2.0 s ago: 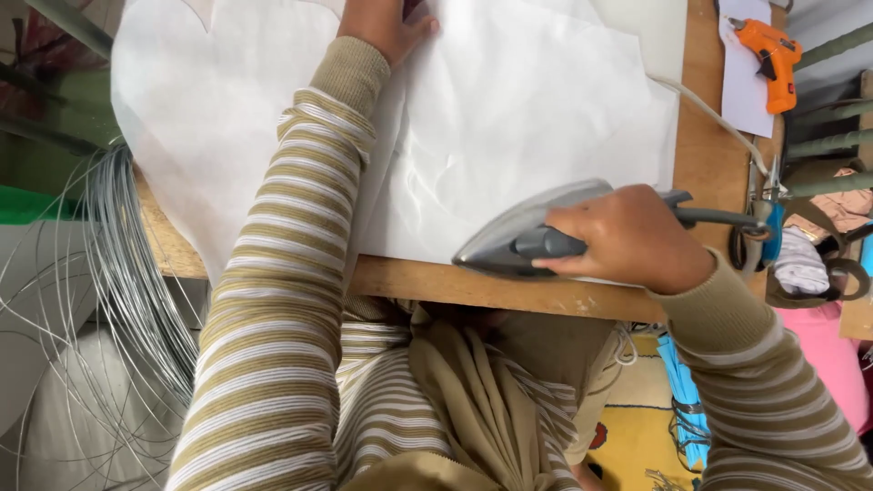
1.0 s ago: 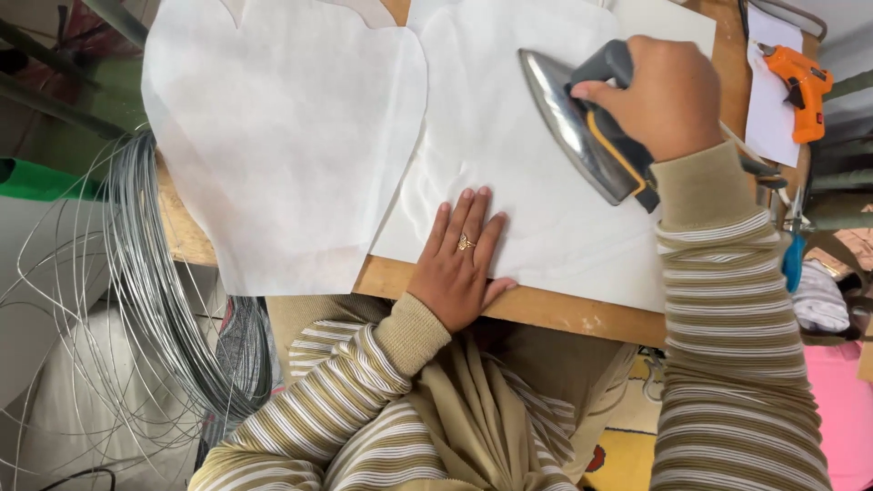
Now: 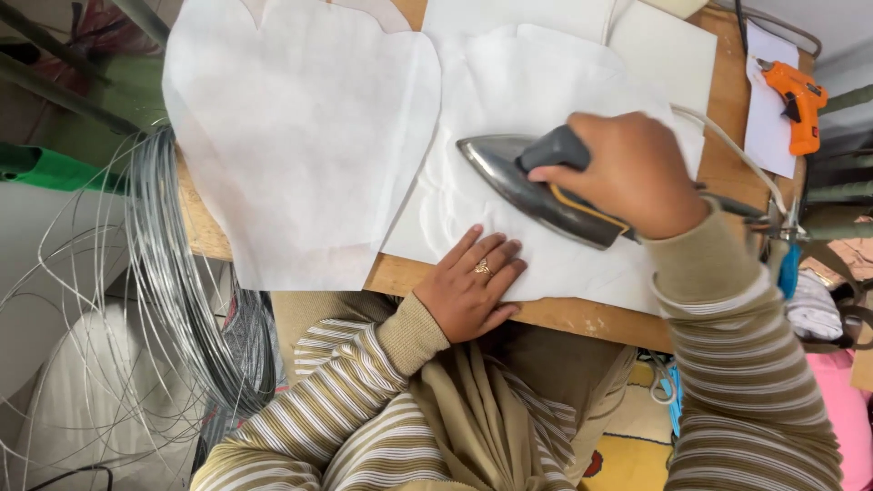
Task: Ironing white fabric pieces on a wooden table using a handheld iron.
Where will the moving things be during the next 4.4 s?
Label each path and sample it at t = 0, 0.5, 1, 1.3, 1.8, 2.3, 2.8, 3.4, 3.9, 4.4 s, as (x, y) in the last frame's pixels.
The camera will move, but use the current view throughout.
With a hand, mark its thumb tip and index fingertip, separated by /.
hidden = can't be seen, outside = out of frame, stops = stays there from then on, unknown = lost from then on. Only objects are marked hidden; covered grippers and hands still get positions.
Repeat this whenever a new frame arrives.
grey and steel clothes iron: (552, 184) (537, 132) (548, 104) (589, 115) (525, 160) (519, 157) (507, 150) (530, 215) (568, 170) (658, 191)
left hand: (522, 309)/(521, 263) (521, 309)/(523, 260) (521, 309)/(522, 260) (521, 297)/(507, 267) (522, 293)/(503, 268) (524, 294)/(505, 266) (521, 292)/(503, 266) (491, 264)/(483, 268) (487, 257)/(500, 238) (498, 242)/(510, 231)
right hand: (545, 174)/(587, 154) (512, 108)/(579, 100) (527, 64)/(578, 44) (573, 69)/(624, 66) (508, 124)/(565, 128) (504, 119)/(558, 125) (492, 114)/(545, 119) (522, 193)/(562, 187) (552, 133)/(598, 135) (652, 147)/(704, 171)

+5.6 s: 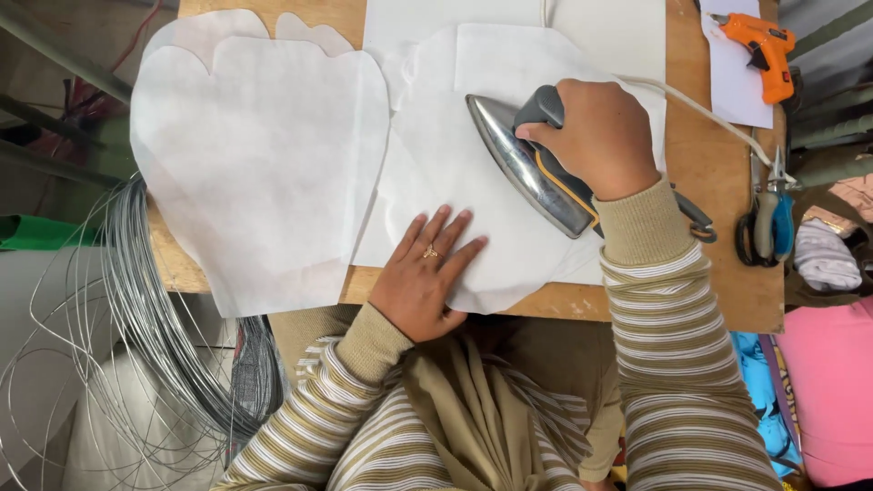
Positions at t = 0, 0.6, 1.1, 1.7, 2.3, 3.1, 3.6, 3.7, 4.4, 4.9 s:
grey and steel clothes iron: (543, 161) (553, 143) (562, 134) (592, 136) (610, 155) (567, 129) (575, 129) (581, 138) (602, 140) (563, 130)
left hand: (464, 310)/(487, 238) (471, 302)/(476, 228) (473, 298)/(474, 224) (474, 299)/(473, 223) (484, 300)/(481, 226) (470, 302)/(481, 226) (488, 296)/(475, 224) (478, 283)/(474, 226) (476, 297)/(480, 227) (479, 290)/(475, 227)
right hand: (521, 129)/(579, 130) (533, 107)/(589, 107) (544, 96)/(603, 99) (576, 98)/(637, 104) (589, 119)/(634, 124) (557, 88)/(602, 93) (564, 86)/(607, 92) (568, 96)/(614, 101) (587, 100)/(632, 104) (549, 92)/(593, 96)

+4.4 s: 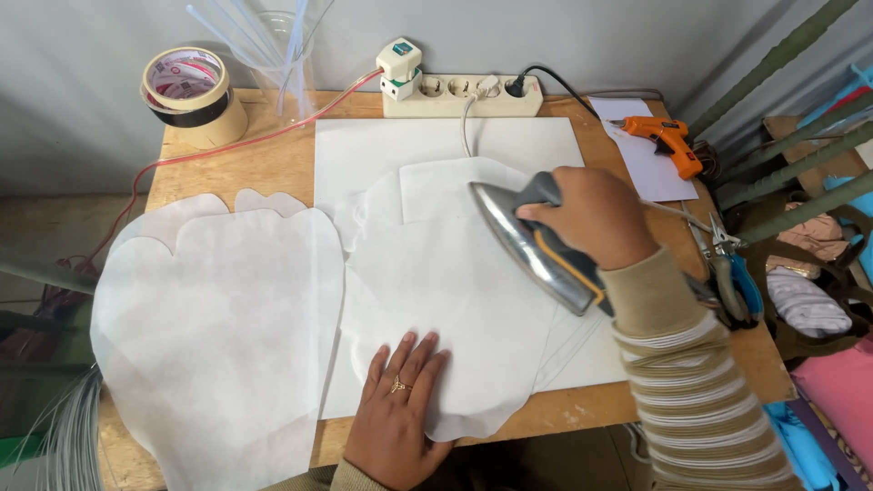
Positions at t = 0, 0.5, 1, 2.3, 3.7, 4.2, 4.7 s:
grey and steel clothes iron: (543, 243) (506, 240) (515, 233) (502, 255) (666, 276) (687, 281) (683, 274)
white petal-shaped fabric piece: (453, 321) (453, 321) (453, 321) (453, 321) (479, 299) (449, 130) (420, 235)
left hand: (458, 428)/(444, 352) (459, 419)/(441, 351) (461, 430)/(443, 349) (465, 430)/(443, 353) (467, 325)/(478, 316) (456, 65)/(434, 77) (482, 311)/(481, 314)
right hand: (519, 212)/(560, 208) (484, 211)/(524, 207) (493, 205)/(534, 198) (479, 226)/(524, 220) (660, 240)/(693, 238) (690, 242)/(722, 251) (680, 237)/(718, 240)

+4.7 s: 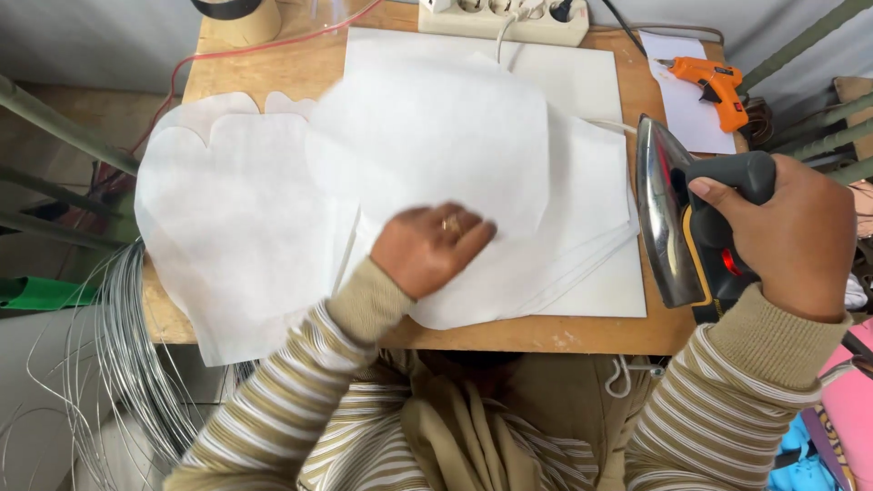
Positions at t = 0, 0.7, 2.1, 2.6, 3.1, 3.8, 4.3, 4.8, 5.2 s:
grey and steel clothes iron: (693, 221) (544, 219) (470, 284) (531, 315) (475, 243) (650, 217) (676, 221) (733, 234) (682, 225)
white petal-shaped fabric piece: (436, 150) (423, 198) (423, 198) (423, 198) (423, 198) (429, 193) (431, 187) (492, 174) (494, 193)
left hand: (486, 226)/(484, 228) (439, 299)/(450, 304) (407, 324)/(400, 319) (391, 319)/(389, 309) (408, 319)/(397, 307) (468, 270)/(456, 259) (478, 216)/(468, 208) (591, 208)/(587, 199) (532, 360)/(518, 348)
right hand: (698, 182)/(737, 190) (526, 192)/(564, 183) (467, 289)/(488, 254) (525, 319)/(571, 297) (454, 228)/(504, 214) (649, 182)/(674, 180) (684, 187)/(716, 185) (744, 193)/(783, 185) (687, 189)/(723, 186)

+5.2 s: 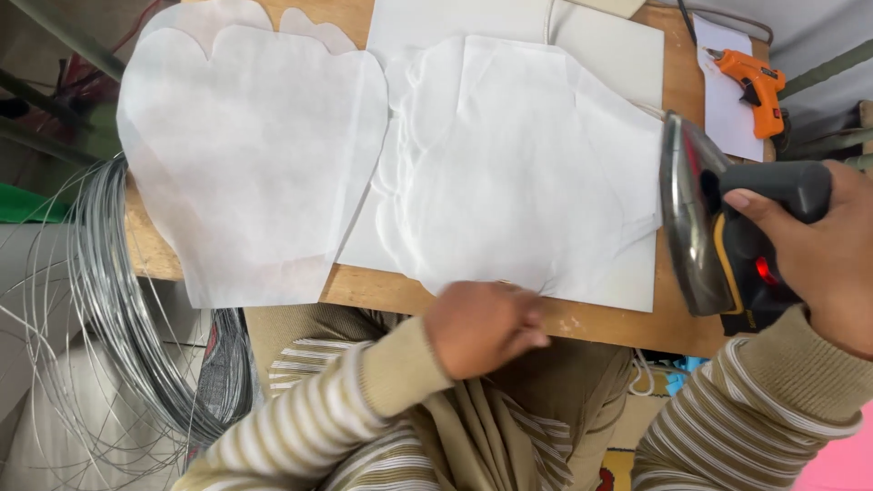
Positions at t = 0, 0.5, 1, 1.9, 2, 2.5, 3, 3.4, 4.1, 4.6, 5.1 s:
grey and steel clothes iron: (719, 225) (478, 233) (440, 228) (461, 234) (460, 232) (455, 224) (461, 201) (460, 197) (479, 177) (476, 154) (477, 134)
left hand: (548, 341)/(531, 327) (409, 299)/(385, 284) (410, 313)/(379, 296) (405, 296)/(415, 273) (405, 296)/(417, 273) (408, 296)/(422, 273) (411, 290)/(422, 272) (417, 274)/(431, 259) (419, 269)/(445, 238) stops
right hand: (735, 188)/(770, 191) (463, 225)/(523, 207) (427, 222)/(479, 200) (463, 234)/(485, 203) (463, 233)/(483, 202) (457, 228)/(471, 193) (458, 197)/(481, 163) (460, 190)/(488, 161) (465, 169)/(521, 148) (459, 144)/(518, 121) (457, 106)/(513, 97)

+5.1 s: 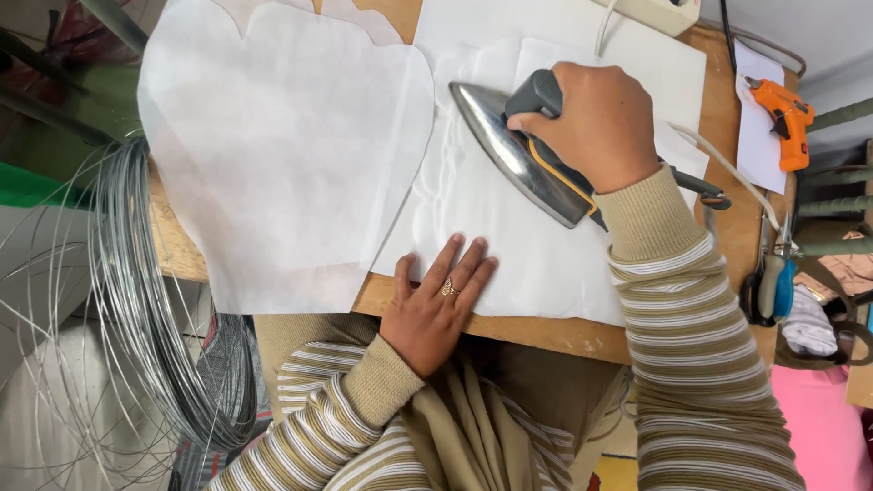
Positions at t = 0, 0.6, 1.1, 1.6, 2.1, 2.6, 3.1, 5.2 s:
grey and steel clothes iron: (529, 150) (619, 150) (570, 132) (563, 122) (571, 120) (731, 149) (817, 321) hidden
white petal-shaped fabric piece: (557, 181) (557, 181) (557, 181) (557, 181) (557, 181) (557, 181) (530, 187) outside
left hand: (466, 285)/(493, 257) (514, 278)/(481, 203) (509, 276)/(480, 201) (512, 275)/(484, 199) (514, 277)/(488, 199) (509, 258)/(486, 191) (559, 78)/(528, 37) outside
right hand: (511, 119)/(574, 117) (607, 114)/(647, 108) (556, 91)/(607, 98) (550, 87)/(609, 91) (556, 80)/(613, 83) (741, 108)/(779, 94) (872, 333)/(863, 347) unknown

